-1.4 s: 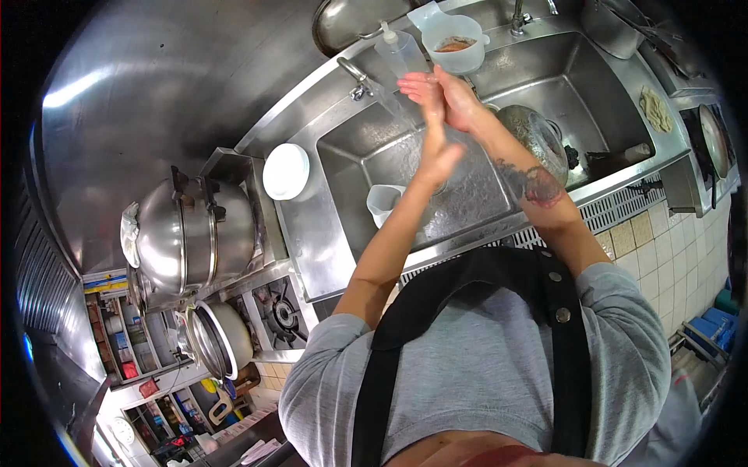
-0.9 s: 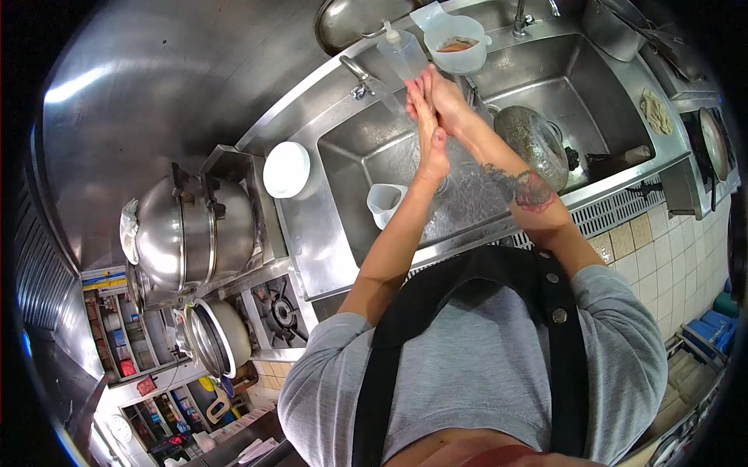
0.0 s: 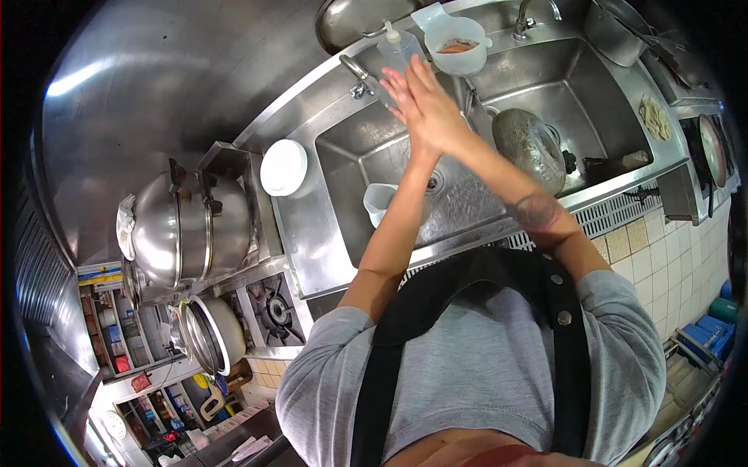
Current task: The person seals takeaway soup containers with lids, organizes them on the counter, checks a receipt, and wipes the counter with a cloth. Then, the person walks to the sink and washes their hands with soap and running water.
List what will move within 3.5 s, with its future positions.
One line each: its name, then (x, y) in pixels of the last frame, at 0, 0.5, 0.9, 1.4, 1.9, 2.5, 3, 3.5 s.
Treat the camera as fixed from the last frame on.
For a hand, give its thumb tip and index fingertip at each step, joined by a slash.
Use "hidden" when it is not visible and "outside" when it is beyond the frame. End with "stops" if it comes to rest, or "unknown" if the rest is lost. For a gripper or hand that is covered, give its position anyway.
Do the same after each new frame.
left hand: (437, 96)/(393, 76) (419, 92)/(388, 72) (428, 97)/(409, 77) (434, 99)/(422, 82) (382, 87)/(397, 86) (385, 86)/(395, 86) (383, 95)/(392, 89) (391, 84)/(396, 91)
right hand: (401, 102)/(412, 68) (428, 92)/(409, 87) (427, 85)/(418, 92) (448, 73)/(415, 89) (391, 131)/(390, 98) (389, 105)/(383, 86) (385, 87)/(383, 88) (390, 84)/(379, 94)

